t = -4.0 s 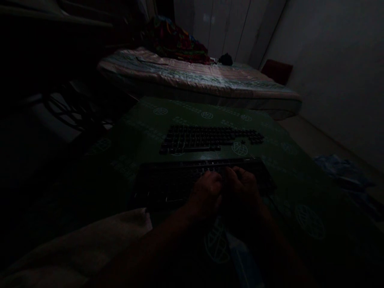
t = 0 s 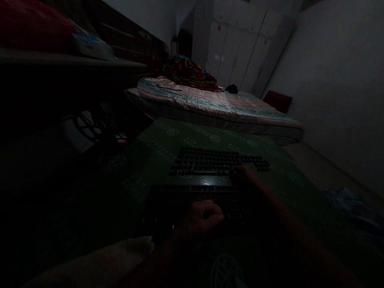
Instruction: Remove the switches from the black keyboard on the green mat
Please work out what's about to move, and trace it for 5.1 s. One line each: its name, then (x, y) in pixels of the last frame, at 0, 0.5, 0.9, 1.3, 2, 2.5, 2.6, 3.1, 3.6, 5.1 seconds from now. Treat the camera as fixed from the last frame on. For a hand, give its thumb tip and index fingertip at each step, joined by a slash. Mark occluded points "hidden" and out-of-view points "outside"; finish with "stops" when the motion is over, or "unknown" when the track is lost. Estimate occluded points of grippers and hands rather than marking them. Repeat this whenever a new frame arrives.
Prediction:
wire keycap puller: hidden hidden hidden hidden hidden (274, 197) (270, 198) (262, 199) (255, 200) (245, 198)
left hand: (222, 218)/(222, 221) (222, 219)/(222, 223) (223, 220)/(223, 223) (223, 220)/(222, 224) (223, 220)/(223, 223) (223, 218)/(223, 220) (224, 218)/(224, 220) (240, 221)/(239, 224) (243, 224)/(242, 224) (236, 223)/(235, 222)
right hand: (234, 176)/(230, 174) (234, 175)/(229, 174) (234, 176)/(229, 174) (233, 175)/(229, 172) (237, 169)/(235, 171) (282, 191)/(260, 197) (276, 192)/(257, 198) (257, 192)/(254, 199) (252, 193)/(253, 194) (241, 190)/(242, 201)

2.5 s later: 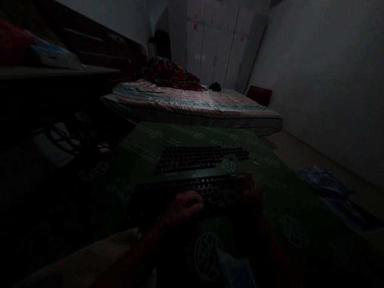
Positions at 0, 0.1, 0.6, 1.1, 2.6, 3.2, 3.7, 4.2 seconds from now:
wire keycap puller: (245, 181) (242, 182) (236, 184) (231, 186) (223, 186) (223, 186) (230, 186) (224, 188)
left hand: (202, 205)/(203, 208) (203, 205)/(205, 207) (219, 205)/(219, 209) (222, 208)/(222, 208) (217, 209)/(217, 208) (218, 210)/(217, 209) (221, 206)/(220, 207) (214, 194)/(216, 192)
right hand: (248, 174)/(236, 183) (245, 175)/(233, 184) (231, 179)/(231, 185) (227, 180)/(230, 181) (218, 179)/(220, 189) (220, 178)/(222, 188) (231, 172)/(230, 185) (225, 182)/(222, 186)

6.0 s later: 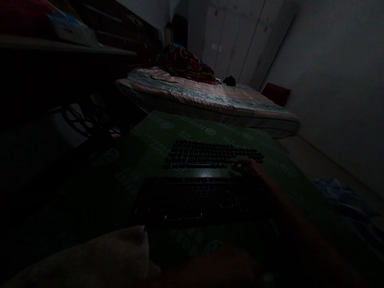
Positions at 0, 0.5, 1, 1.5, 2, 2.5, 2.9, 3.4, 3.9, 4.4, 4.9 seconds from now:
wire keycap puller: hidden hidden hidden hidden hidden hidden (263, 172) (260, 187) (260, 188) (257, 191) (256, 188)
left hand: outside (252, 283)/(249, 278) (256, 284)/(253, 280) (252, 282)/(251, 281) (251, 285)/(250, 283) (253, 286)/(250, 281) (260, 281)/(259, 271) (239, 212)/(240, 210) (240, 213)/(241, 212) (240, 213)/(242, 210) (241, 209)/(242, 208)
right hand: (235, 169)/(233, 168) (233, 168)/(230, 166) (233, 169)/(229, 165) (233, 169)/(229, 164) (233, 168)/(230, 164) (266, 150)/(250, 156) (272, 161)/(252, 170) (255, 180)/(254, 191) (254, 180)/(253, 193) (257, 177)/(256, 190) (253, 179)/(254, 191)

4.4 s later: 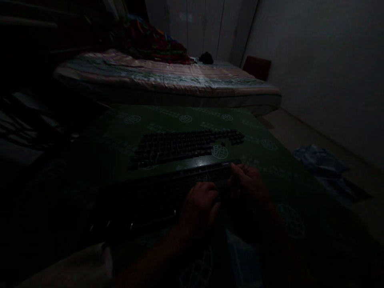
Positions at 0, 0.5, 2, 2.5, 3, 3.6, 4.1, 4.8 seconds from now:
wire keycap puller: (232, 178) (230, 175) (225, 176) (226, 176) (227, 178) (230, 180) (231, 178) (209, 183)
black keycap: hidden hidden hidden hidden hidden hidden (215, 188) (197, 185)
left hand: (217, 203)/(220, 200) (218, 200)/(220, 198) (219, 200)/(220, 198) (219, 201)/(222, 196) (219, 202)/(221, 198) (221, 201)/(220, 198) (218, 192)/(218, 194) (197, 185)/(194, 185)
right hand: (230, 164)/(231, 177) (225, 167)/(229, 178) (219, 163)/(224, 177) (222, 161)/(226, 177) (226, 163)/(228, 180) (234, 163)/(232, 184) (242, 162)/(233, 179) (200, 194)/(196, 188)

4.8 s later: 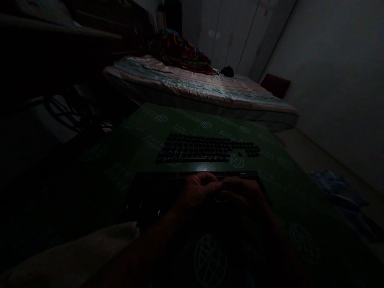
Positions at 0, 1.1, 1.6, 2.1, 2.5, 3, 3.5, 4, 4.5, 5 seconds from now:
wire keycap puller: (233, 186) (236, 175) hidden hidden hidden hidden hidden hidden hidden hidden
black keycap: (221, 186) (221, 182) (237, 160) (237, 160) (238, 160) (239, 159) stops
left hand: (223, 185)/(217, 185) (221, 186)/(219, 183) (229, 204)/(230, 205) (231, 213)/(234, 217) stops
right hand: (223, 194)/(219, 188) (229, 185)/(224, 182) (237, 162)/(235, 160) (238, 164)/(235, 161) (239, 163)/(236, 160) stops

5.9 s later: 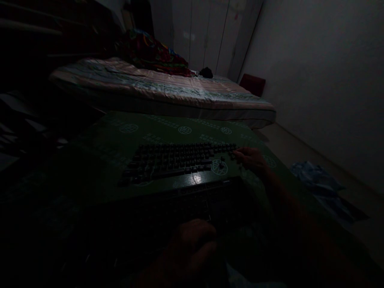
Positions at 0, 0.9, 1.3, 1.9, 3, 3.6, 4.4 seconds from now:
wire keycap puller: hidden (239, 208) (239, 215) (231, 213) stops
left hand: (211, 245)/(217, 245) (218, 234)/(222, 235) (219, 224)/(221, 223) (225, 224)/(223, 223) (224, 222)/(226, 219) (226, 223)/(226, 218) (223, 215)/(225, 212)
right hand: (232, 153)/(233, 158) (235, 203)/(236, 211) (237, 214)/(238, 218) (230, 222)/(233, 222) (228, 212)/(231, 216) (231, 213)/(236, 220) (230, 212)/(234, 219)

